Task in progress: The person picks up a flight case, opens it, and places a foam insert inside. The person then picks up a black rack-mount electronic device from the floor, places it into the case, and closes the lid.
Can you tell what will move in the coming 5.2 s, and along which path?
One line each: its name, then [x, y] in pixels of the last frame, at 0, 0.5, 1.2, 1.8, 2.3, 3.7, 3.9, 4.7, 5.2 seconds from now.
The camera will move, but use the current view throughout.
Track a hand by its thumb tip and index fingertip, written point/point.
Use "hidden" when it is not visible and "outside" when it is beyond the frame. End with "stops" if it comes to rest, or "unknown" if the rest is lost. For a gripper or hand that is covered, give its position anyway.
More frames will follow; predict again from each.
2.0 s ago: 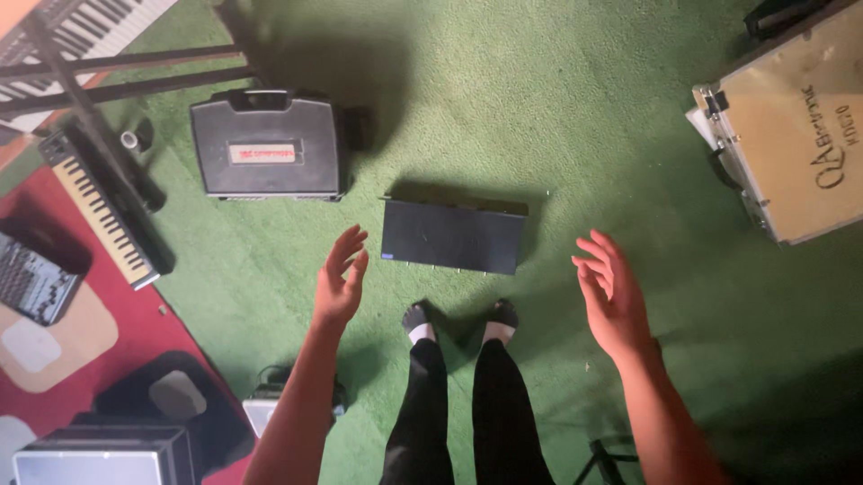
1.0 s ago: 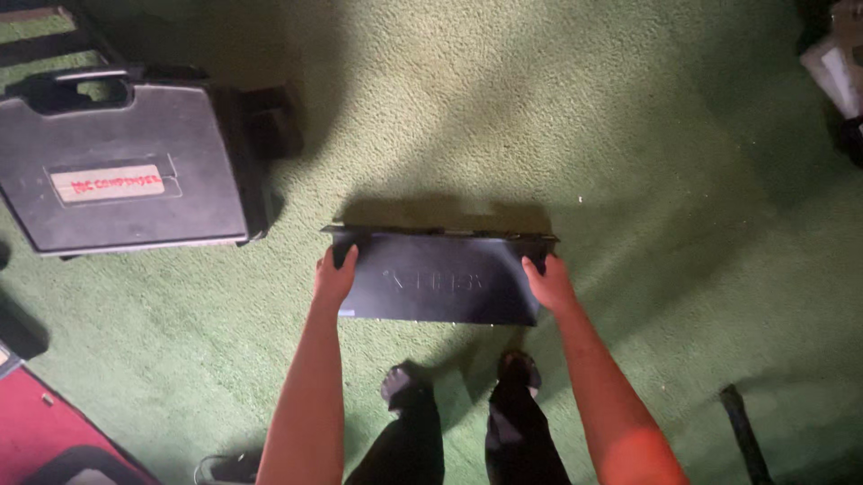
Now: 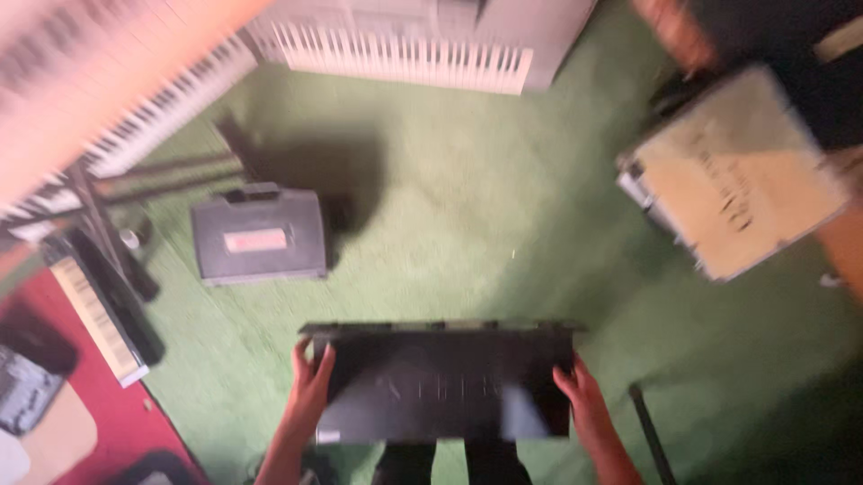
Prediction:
black rack-mount audio device: [444, 384] outside outside outside outside outside outside outside outside
left hand: [329, 357]/[315, 344] outside/[180, 413] outside/[200, 389] [640, 447]/[635, 329] outside outside outside outside outside
right hand: [557, 370]/[558, 346] outside/[753, 434] outside outside outside outside outside outside outside

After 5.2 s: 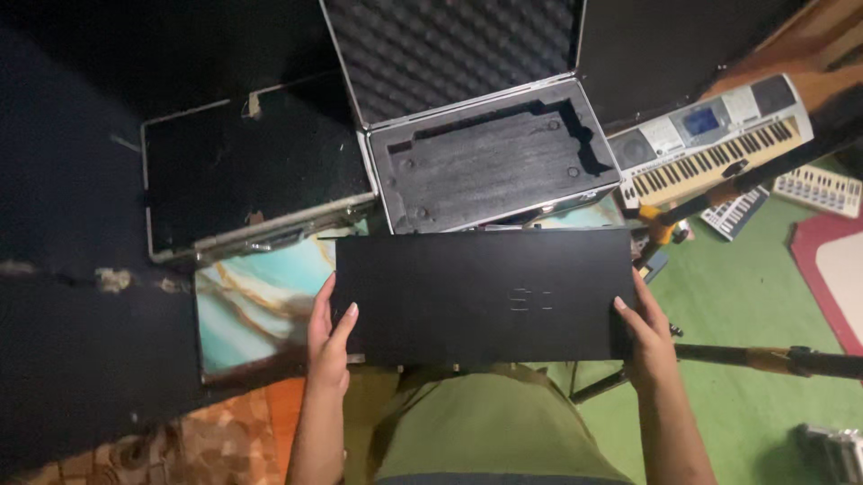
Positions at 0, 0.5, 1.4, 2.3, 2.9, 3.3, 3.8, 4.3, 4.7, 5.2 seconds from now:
black rack-mount audio device: [483, 296] [473, 255] [411, 212] [272, 209] [271, 203] [265, 200] stops
left hand: [355, 310]/[336, 276] [354, 257]/[337, 228] [294, 252]/[265, 234] [164, 244]/[146, 233] [174, 233]/[156, 227] [184, 224]/[144, 212] [259, 186]/[225, 158] [388, 169]/[380, 149] [426, 178]/[418, 170] [405, 197]/[395, 183]
right hand: [619, 305]/[624, 269] [595, 259]/[602, 231] [516, 170]/[514, 145] [351, 167]/[360, 146] [344, 169]/[354, 152] [340, 174]/[360, 142] [365, 164]/[372, 129] [511, 155]/[520, 127] [587, 147]/[593, 134] [590, 153]/[597, 134]

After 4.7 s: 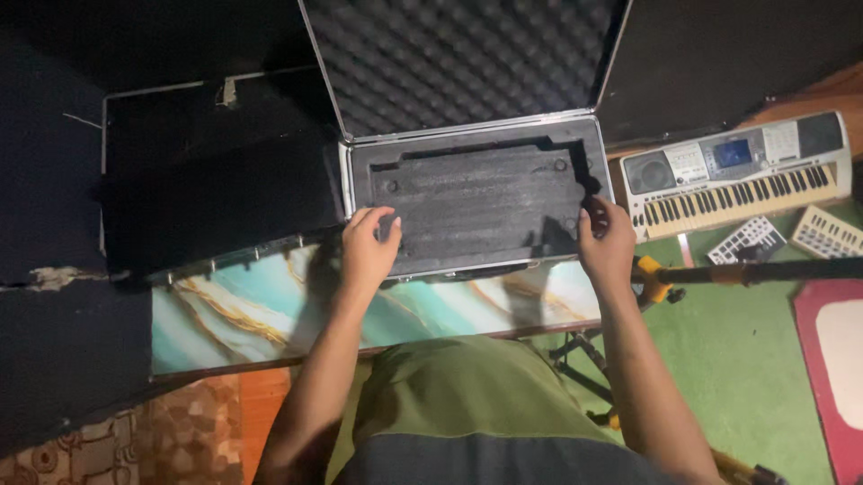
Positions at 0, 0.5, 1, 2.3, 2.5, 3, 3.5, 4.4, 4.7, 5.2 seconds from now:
gray molded foam insert: [481, 199] [481, 198] [483, 197] [482, 198] [482, 197] [484, 193] [494, 190] [494, 162] [496, 139] [437, 148]
left hand: [397, 223]/[390, 213] [379, 227]/[369, 212] [361, 218]/[359, 217] [375, 225]/[358, 218] [375, 225]/[354, 213] [373, 222]/[352, 213] [379, 223]/[356, 211] [353, 195]/[325, 174] [384, 208]/[317, 191] [424, 223]/[373, 215]
right hand: [583, 214]/[594, 199] [591, 207]/[603, 188] [594, 203]/[610, 190] [592, 200]/[607, 186] [587, 199]/[613, 173] [592, 190]/[617, 157] [613, 187]/[623, 151] [627, 164]/[651, 125] [627, 168]/[653, 131] [569, 176]/[619, 131]

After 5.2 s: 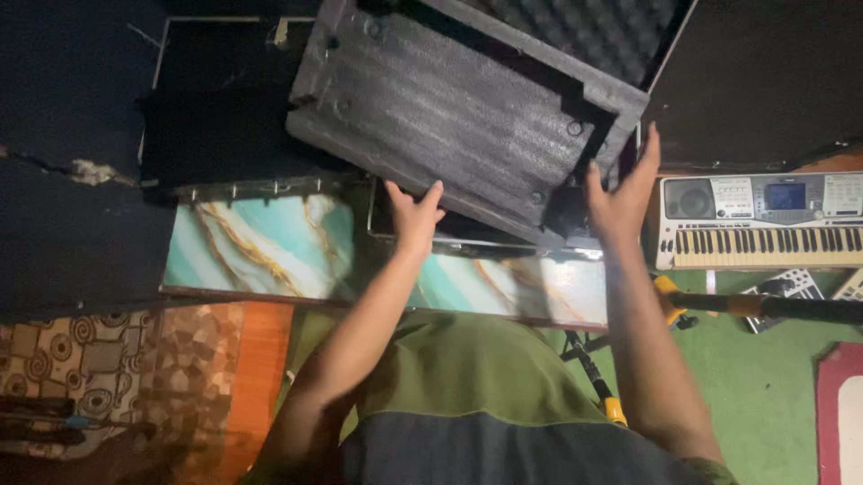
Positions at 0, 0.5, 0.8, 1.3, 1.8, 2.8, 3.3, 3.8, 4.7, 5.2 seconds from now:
gray molded foam insert: [465, 115] [436, 132] [481, 155] [525, 135] [544, 120] [507, 171] stops
left hand: [437, 186]/[391, 171] [409, 188]/[387, 157] [415, 186]/[391, 158] [431, 121]/[425, 76] [502, 251]/[507, 210] [451, 239]/[463, 220] [448, 230]/[448, 224] [464, 189]/[460, 160] [469, 179]/[459, 137] [469, 177]/[456, 136]
right hand: [592, 164]/[653, 124] [548, 138]/[587, 90] [552, 137]/[570, 107] [569, 185]/[572, 172] [566, 195]/[562, 199] [577, 244]/[576, 228] [572, 246]/[571, 235] [549, 190]/[565, 155] [542, 172]/[560, 141] [529, 178]/[560, 139]

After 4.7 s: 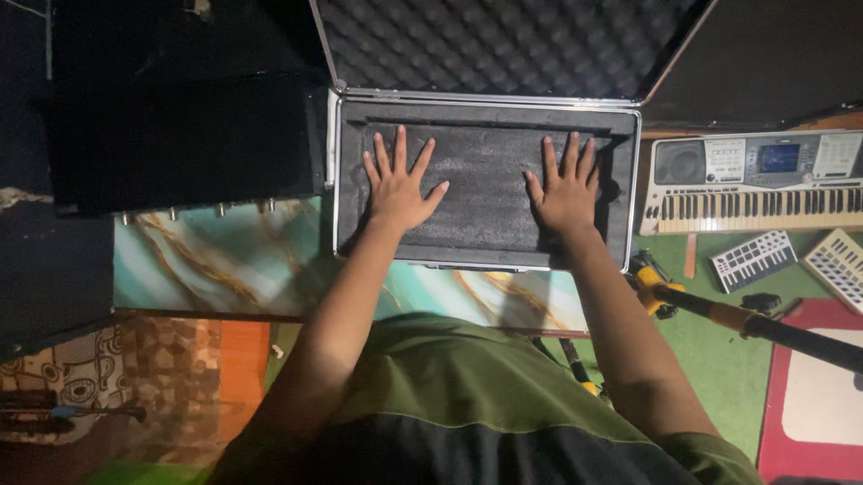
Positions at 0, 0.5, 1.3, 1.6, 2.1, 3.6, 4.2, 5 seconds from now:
black rack-mount audio device: [182, 143] [182, 143] [182, 143] [182, 143] [182, 143] [188, 143] [169, 188] [441, 215]
gray molded foam insert: [485, 183] [485, 181] [483, 186] [476, 252] stops
left hand: [444, 188]/[431, 139] [444, 186]/[428, 138] [442, 187]/[425, 138] [375, 230]/[352, 185] [128, 279]/[101, 246] [67, 165]/[65, 146] [4, 221]/outside [287, 226]/[257, 188]
right hand: [526, 177]/[548, 140] [512, 186]/[548, 138] [512, 184]/[545, 136] [514, 212]/[530, 174] [398, 251]/[401, 209] [308, 137]/[330, 116] [355, 188]/[375, 147] [606, 233]/[623, 196]

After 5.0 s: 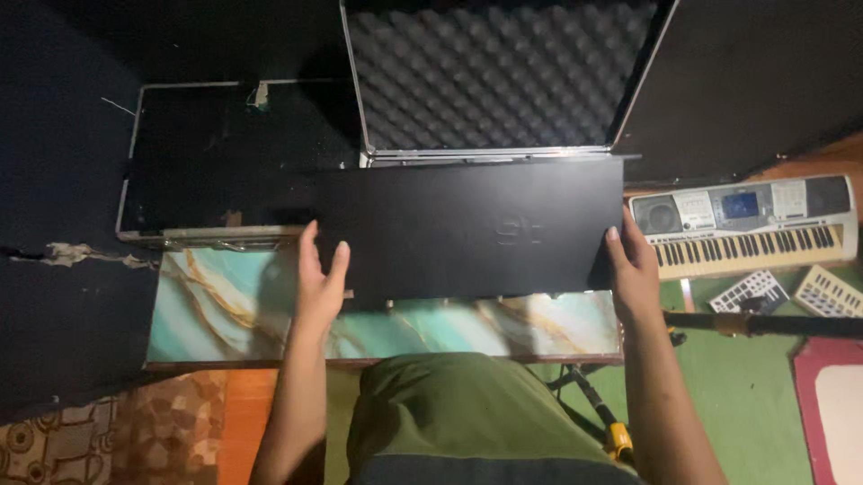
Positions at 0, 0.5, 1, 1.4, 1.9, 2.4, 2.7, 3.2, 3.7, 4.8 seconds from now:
black rack-mount audio device: [472, 229] [505, 214] [502, 201] [498, 206] stops
left hand: [346, 246]/[318, 221] [400, 225]/[379, 207] [402, 208]/[382, 189] [400, 215]/[378, 199] [403, 220]/[381, 204] [408, 215]/[386, 203] [403, 214]/[390, 204] [405, 211]/[389, 209] [405, 215]/[390, 201] [444, 204]/[428, 167]
right hand: [609, 232]/[617, 204] [622, 217]/[627, 200] [607, 203]/[617, 191] [606, 206]/[614, 195] [597, 212]/[615, 199] [588, 209]/[613, 188] [588, 208]/[610, 188] [584, 214]/[609, 190] [580, 214]/[595, 181] [530, 196]/[545, 161]

